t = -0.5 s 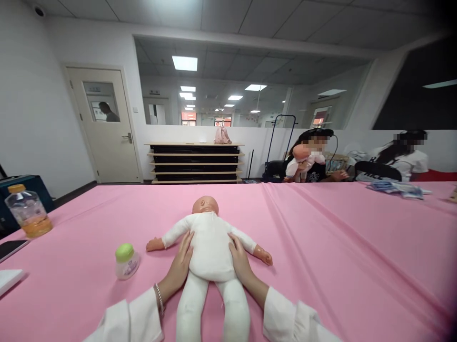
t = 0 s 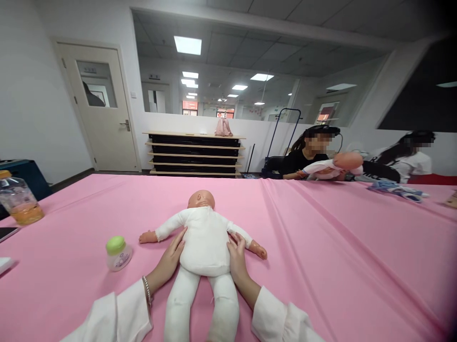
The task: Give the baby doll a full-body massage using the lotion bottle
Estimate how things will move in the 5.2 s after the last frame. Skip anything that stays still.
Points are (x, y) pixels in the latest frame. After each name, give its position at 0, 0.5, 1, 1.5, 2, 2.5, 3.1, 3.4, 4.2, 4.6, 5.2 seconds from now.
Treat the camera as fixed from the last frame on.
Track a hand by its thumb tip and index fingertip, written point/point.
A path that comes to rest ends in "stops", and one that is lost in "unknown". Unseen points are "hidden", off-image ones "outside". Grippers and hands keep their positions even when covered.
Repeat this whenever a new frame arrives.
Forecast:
baby doll with white cloth body: (206, 243) (202, 240) (203, 227) stops
left hand: (185, 240)/(187, 227) (186, 259)/(191, 240) (191, 245)/(192, 232) (188, 242)/(192, 233) (186, 243)/(190, 235) stops
right hand: (229, 239)/(235, 232) (220, 247)/(224, 230) (224, 230)/(225, 222) (217, 234)/(217, 222) (217, 236)/(216, 224) (219, 238)/(217, 228) (215, 244)/(210, 235) (214, 245)/(209, 236) (220, 242)/(214, 231) (218, 242)/(213, 231) (224, 240)/(221, 228)

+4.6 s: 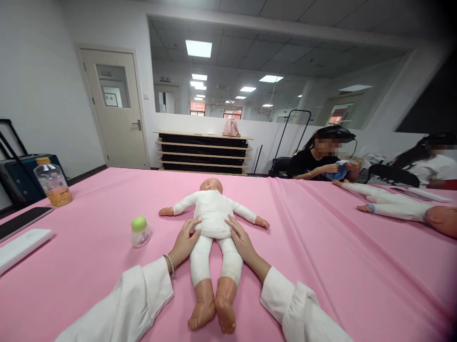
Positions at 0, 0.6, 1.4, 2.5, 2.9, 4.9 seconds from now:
small lotion bottle with green cap: (140, 232) (140, 232) (140, 232) (140, 232) (145, 231) (159, 233)
left hand: (200, 230)/(203, 222) (199, 230)/(202, 222) (199, 232)/(202, 222) (140, 221)/(127, 207) (157, 227)/(135, 215) (221, 290)/(238, 270)
right hand: (230, 229)/(225, 220) (236, 228)/(232, 218) (227, 233)/(225, 220) (237, 230)/(226, 221) (225, 238)/(211, 241) (221, 242)/(202, 248)

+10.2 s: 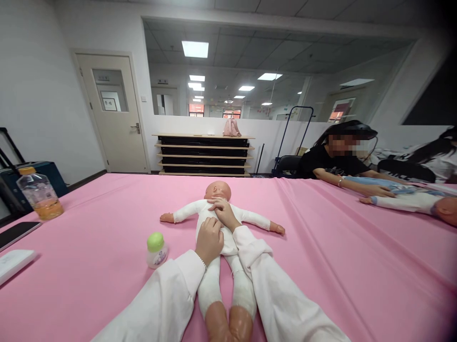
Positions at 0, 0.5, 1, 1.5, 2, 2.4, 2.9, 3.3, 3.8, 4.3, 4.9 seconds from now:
left hand: (217, 232)/(223, 232) (225, 242)/(227, 243) (222, 238)/(230, 235) (229, 241)/(240, 238) (230, 240)/(232, 246) (221, 233)/(220, 229) (234, 242)/(239, 239) (231, 239)/(230, 233) (230, 247)/(242, 242) (237, 235)/(230, 241) (229, 237)/(237, 236)
right hand: (216, 208)/(209, 211) (211, 213)/(204, 217) (217, 207)/(212, 207) (215, 209)/(206, 208) (218, 216)/(206, 219) (227, 211)/(219, 212) (213, 212)/(205, 221) (225, 211)/(219, 211) (208, 211)/(200, 213) (214, 213)/(210, 216) (212, 212)/(208, 211)

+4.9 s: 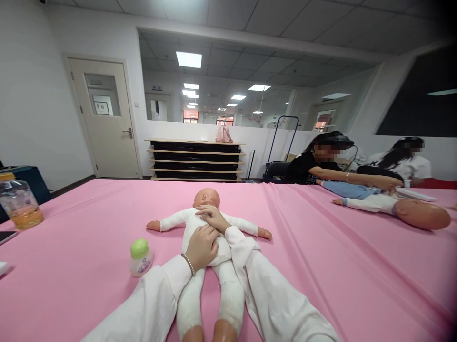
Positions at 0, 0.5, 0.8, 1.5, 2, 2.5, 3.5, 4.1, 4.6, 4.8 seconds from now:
left hand: (215, 241)/(222, 239) (216, 246)/(226, 247) (210, 240)/(216, 242) (212, 238)/(217, 242) (216, 253)/(230, 251) (215, 250)/(220, 255) (214, 249)/(225, 250) (214, 243)/(216, 250) (211, 245)/(222, 244) (210, 242)/(219, 241)
right hand: (199, 216)/(195, 215) (198, 218)/(193, 215) (207, 215)/(199, 219) (210, 213)/(202, 210) (206, 217)/(195, 215) (202, 221)/(193, 227) (205, 219)/(195, 216) (208, 219)/(203, 225) (209, 221)/(196, 215) (210, 219)/(199, 216)

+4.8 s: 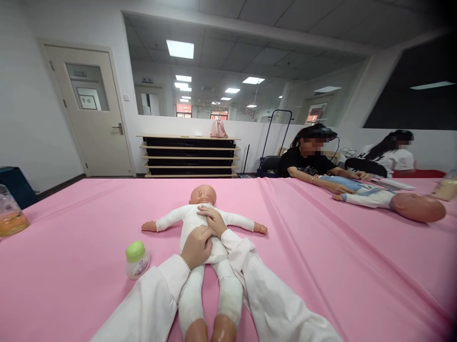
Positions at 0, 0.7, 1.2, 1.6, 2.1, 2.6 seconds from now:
left hand: (207, 238)/(216, 237) (202, 236)/(210, 232) (210, 249)/(214, 252) (215, 246)/(222, 244) (214, 240)/(220, 238) (214, 241)/(222, 239)
right hand: (207, 215)/(195, 212) (213, 223)/(207, 217) (211, 224)/(205, 224) (202, 212)/(193, 212) (207, 213)/(199, 212) (196, 219)/(187, 214)

